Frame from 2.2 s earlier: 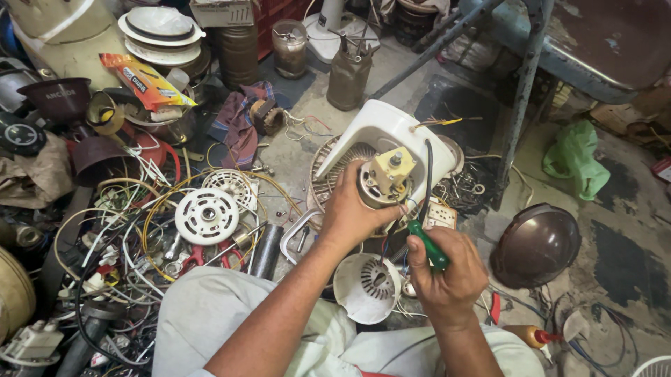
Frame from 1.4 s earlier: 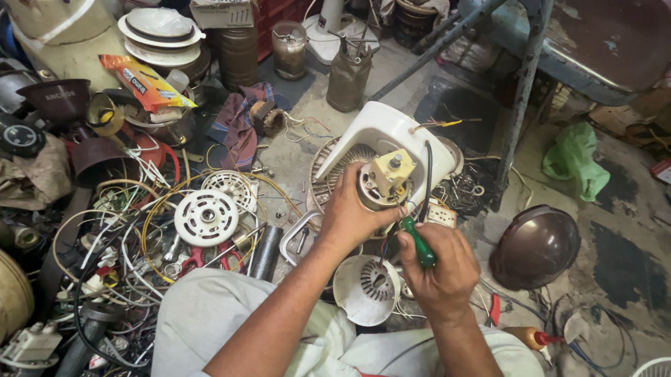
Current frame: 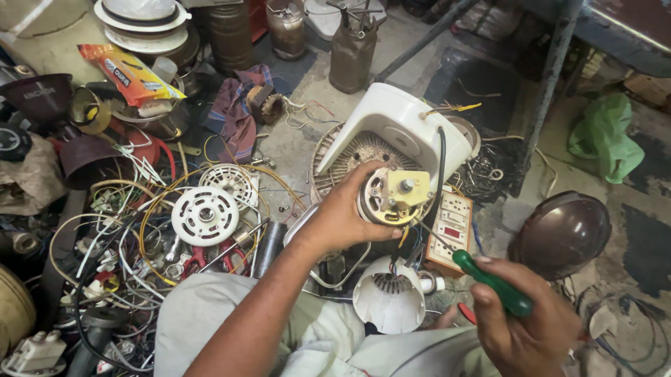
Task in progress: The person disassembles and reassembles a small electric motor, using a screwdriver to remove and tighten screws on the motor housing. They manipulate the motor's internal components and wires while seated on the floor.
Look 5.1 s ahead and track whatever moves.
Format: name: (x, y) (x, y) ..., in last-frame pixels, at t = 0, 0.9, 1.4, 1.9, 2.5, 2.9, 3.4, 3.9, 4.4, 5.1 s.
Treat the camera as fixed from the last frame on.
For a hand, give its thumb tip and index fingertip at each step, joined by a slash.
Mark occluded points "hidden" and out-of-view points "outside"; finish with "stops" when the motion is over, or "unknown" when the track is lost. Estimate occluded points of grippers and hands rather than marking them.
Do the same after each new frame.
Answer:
green-handled screwdriver with bare shaft: (484, 279) (459, 235) (443, 195) (375, 307) outside outside outside outside (346, 369) (523, 242)
right hand: (479, 281)/(492, 264) (449, 229)/(458, 219) (423, 195)/(436, 187) (410, 351)/(412, 325) (446, 275)/(439, 270) (416, 211)/(423, 210) (409, 212)/(416, 208) (397, 289)/(400, 270) (359, 364)/(348, 350) (481, 213)/(553, 162)

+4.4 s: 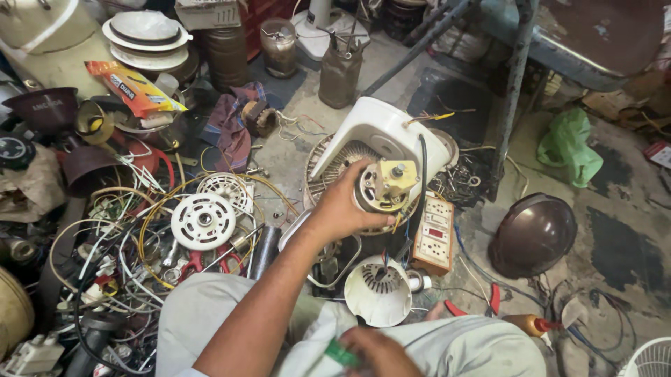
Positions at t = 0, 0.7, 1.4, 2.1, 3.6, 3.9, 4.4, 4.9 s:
small electric fan motor: (387, 185) (389, 186) (389, 187) (387, 187) (389, 191) (387, 192) (339, 182) (335, 187)
green-handled screwdriver with bare shaft: (342, 354) (464, 187) (446, 173) (421, 176) (425, 170) (476, 183) hidden hidden
white vented plastic motor cover: (377, 292) (377, 292) (377, 292) (377, 292) (377, 292) (377, 292) (363, 267) (347, 268)
left hand: (389, 223)/(369, 160) (390, 223)/(369, 162) (391, 224)/(371, 161) (389, 225)/(370, 162) (391, 226)/(375, 165) (391, 226)/(370, 166) (333, 202)/(342, 178) (313, 198)/(340, 185)
right hand: (353, 355)/(343, 343) (451, 197)/(502, 151) (442, 181)/(473, 137) (433, 175)/(450, 134) (425, 179)/(442, 137) (452, 175)/(472, 162) (567, 298)/(599, 298) (395, 237)/(395, 242)

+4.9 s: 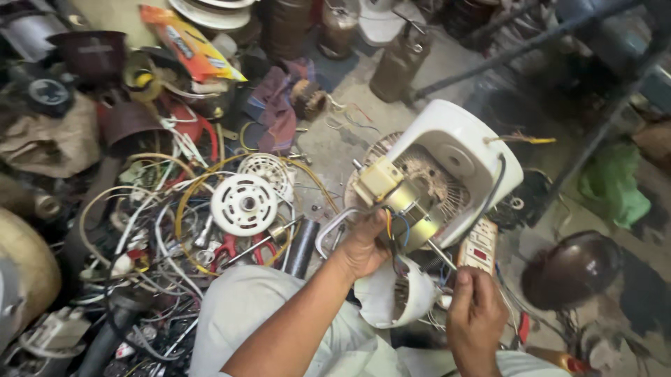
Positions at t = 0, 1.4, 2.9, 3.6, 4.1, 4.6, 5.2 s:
small electric fan motor: (398, 204) (403, 210) (443, 222) (426, 213) (383, 199) (380, 201) (370, 198)
green-handled screwdriver with yellow shaft: hidden hidden hidden hidden outside (456, 278) (446, 264)
white vented plastic motor cover: (394, 293) (397, 298) (453, 333) stops
left hand: (379, 215)/(403, 201) (388, 218)/(409, 205) (438, 247)/(429, 192) (410, 236)/(425, 173) (328, 170)/(325, 164) (332, 160)/(339, 166) (321, 165)/(330, 170)
right hand: (463, 273)/(458, 276) (465, 273)/(459, 279) outside outside outside (465, 292)/(463, 275) (458, 280)/(453, 263)

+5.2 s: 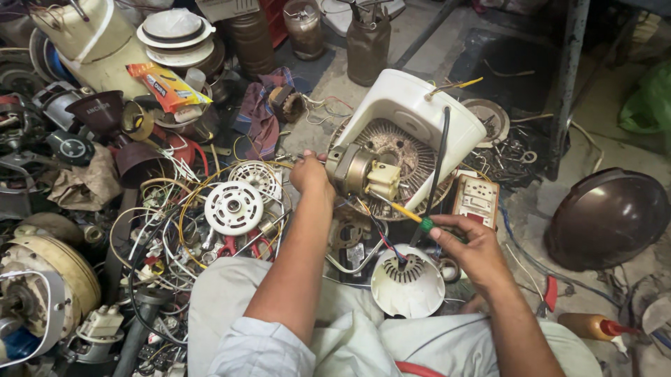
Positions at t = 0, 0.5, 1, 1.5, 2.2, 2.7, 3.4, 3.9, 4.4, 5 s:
green-handled screwdriver with yellow shaft: (423, 221) (420, 227) (418, 231) (420, 234) (417, 237) stops
left hand: (307, 151)/(316, 154) (311, 148)/(319, 149) (313, 146)/(320, 149) (311, 150)/(317, 154) (318, 155)/(324, 155) (324, 152)/(327, 155) (322, 150)/(325, 157) (321, 145)/(320, 155) (321, 149)/(325, 155) (318, 154)/(323, 152)
right hand: (434, 234)/(431, 219) (433, 233)/(429, 228) (424, 243)/(429, 231) (421, 242)/(426, 230) (418, 244)/(427, 235) stops

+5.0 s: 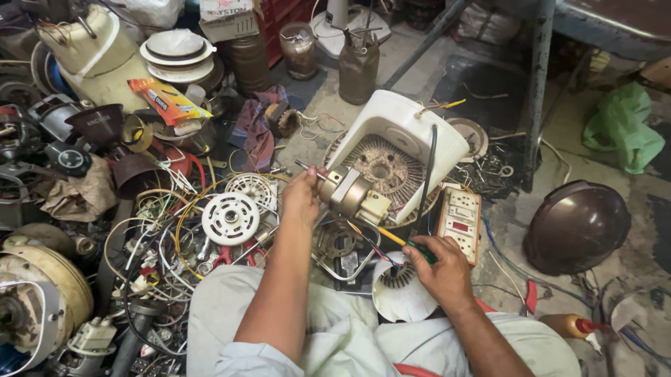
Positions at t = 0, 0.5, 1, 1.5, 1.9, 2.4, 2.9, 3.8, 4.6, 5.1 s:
small electric fan motor: (352, 195) (351, 197) (352, 197) (359, 198) (360, 193) (365, 180) (366, 180) (364, 181) (368, 179) (364, 174)
green-handled screwdriver with yellow shaft: (406, 244) (406, 245) (406, 243) (411, 248) (426, 251) outside hidden hidden hidden hidden
red-handled pliers: (415, 371) (415, 371) (415, 371) (415, 371) (415, 371) (415, 371) (415, 371) (493, 326) (376, 228) (385, 222)
left hand: (313, 169)/(318, 168) (312, 166)/(317, 163) (308, 165)/(316, 168) (319, 165)/(321, 168) (314, 165)/(322, 172) (308, 184)/(312, 181) (294, 180)/(307, 178) (305, 189)/(326, 185) (311, 189)/(333, 185) (314, 186)/(319, 196)
right hand: (407, 250)/(414, 242) (406, 251)/(415, 242) (408, 250)/(416, 241) (411, 253)/(419, 245) (428, 255)/(437, 247) outside outside (474, 323)/(456, 331) (354, 237)/(366, 237) (368, 233)/(378, 231)

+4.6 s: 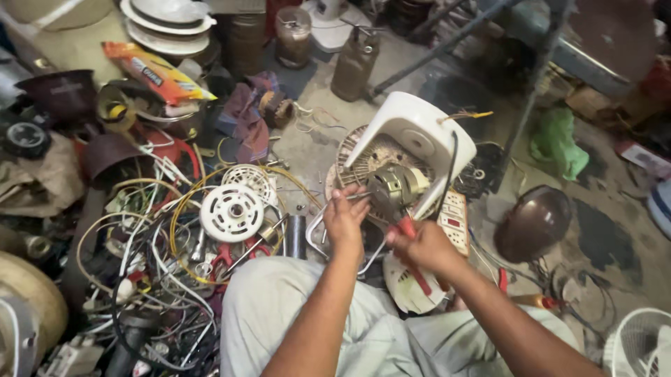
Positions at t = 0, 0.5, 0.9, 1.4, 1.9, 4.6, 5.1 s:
small electric fan motor: (396, 187) (398, 183) (398, 186) (399, 184) (400, 185) (381, 185) (381, 185)
left hand: (338, 195)/(356, 192) (348, 193)/(348, 202) (356, 199)/(353, 201) (350, 193)/(351, 211) (354, 195)/(354, 208) (290, 186)/(291, 184) (304, 176)/(305, 172)
right hand: (390, 244)/(396, 244) (404, 240)/(408, 238) (403, 242)/(407, 239) (401, 240)/(406, 236) (401, 231)/(406, 227) unknown

